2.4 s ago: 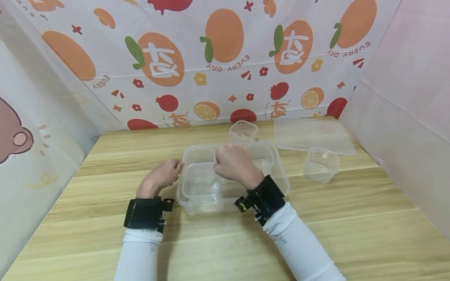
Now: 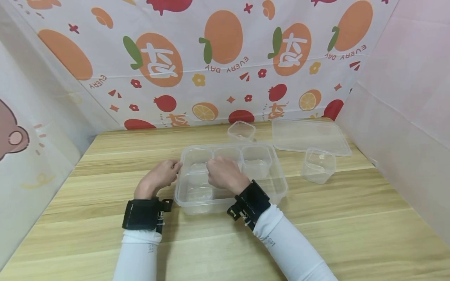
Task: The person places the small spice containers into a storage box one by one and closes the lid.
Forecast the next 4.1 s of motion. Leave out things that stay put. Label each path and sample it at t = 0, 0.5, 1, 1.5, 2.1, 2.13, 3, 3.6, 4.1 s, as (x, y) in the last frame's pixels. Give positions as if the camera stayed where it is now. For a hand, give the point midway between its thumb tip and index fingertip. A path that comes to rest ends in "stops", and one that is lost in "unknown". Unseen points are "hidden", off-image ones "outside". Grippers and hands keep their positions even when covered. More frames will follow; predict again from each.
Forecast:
right hand: (202, 177) (202, 178) (202, 179) (199, 173) (219, 159) (220, 158) (245, 152) (270, 151) (280, 153)

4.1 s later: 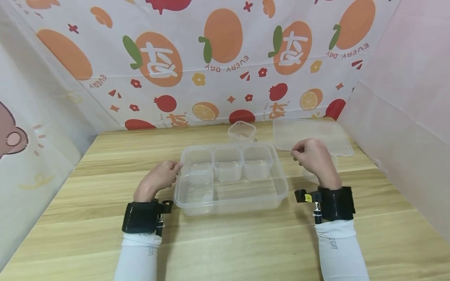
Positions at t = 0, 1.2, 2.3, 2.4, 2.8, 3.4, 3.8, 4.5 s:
small clear plastic container: (320, 166) (320, 166) (319, 167) (319, 168) (319, 167) (317, 158) (314, 152) (304, 149)
right hand: (281, 153) (326, 157) (325, 171) (325, 171) (325, 170) (325, 159) (323, 153) (312, 148)

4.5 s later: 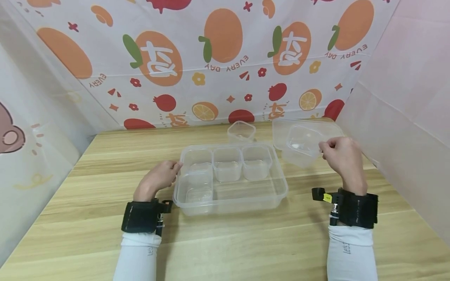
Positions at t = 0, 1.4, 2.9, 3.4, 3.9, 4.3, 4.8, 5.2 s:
small clear plastic container: (304, 146) (291, 147) (272, 151) (263, 155) (254, 158) (247, 163) (238, 170) (234, 174)
right hand: (312, 147) (298, 147) (280, 149) (271, 152) (263, 156) (256, 160) (246, 165) (242, 167)

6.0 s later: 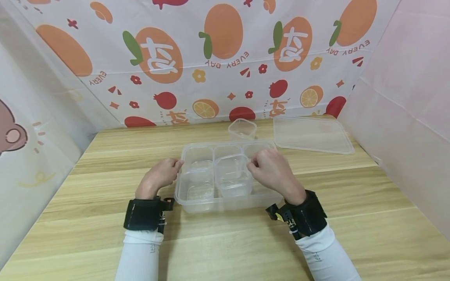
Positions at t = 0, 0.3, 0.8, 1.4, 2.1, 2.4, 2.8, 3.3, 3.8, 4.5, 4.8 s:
small clear plastic container: (233, 176) (232, 178) (230, 180) (231, 181) stops
right hand: (242, 169) (240, 172) (236, 174) (238, 175) (239, 176) (238, 178) (238, 179) (237, 179) (237, 179) (237, 178) (241, 174)

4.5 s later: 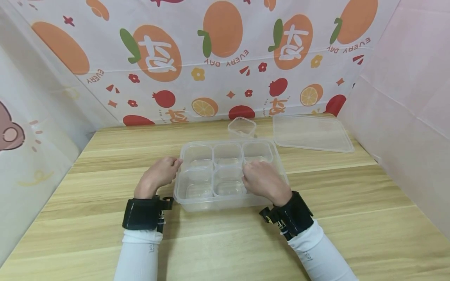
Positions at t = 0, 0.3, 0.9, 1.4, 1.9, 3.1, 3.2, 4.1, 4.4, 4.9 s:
right hand: (237, 178) (241, 174) (243, 154) (244, 141) (241, 135) (244, 128) (244, 128) (245, 128) (248, 132) (247, 132)

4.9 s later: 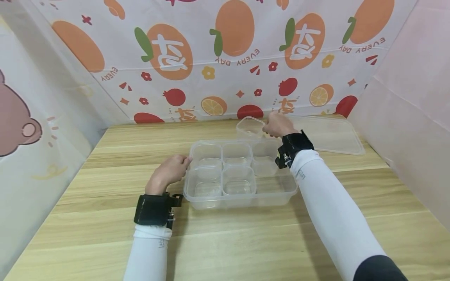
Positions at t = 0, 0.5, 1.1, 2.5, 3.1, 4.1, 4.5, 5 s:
right hand: (256, 131) (250, 131) (252, 134) (255, 136) (254, 136) (256, 123) stops

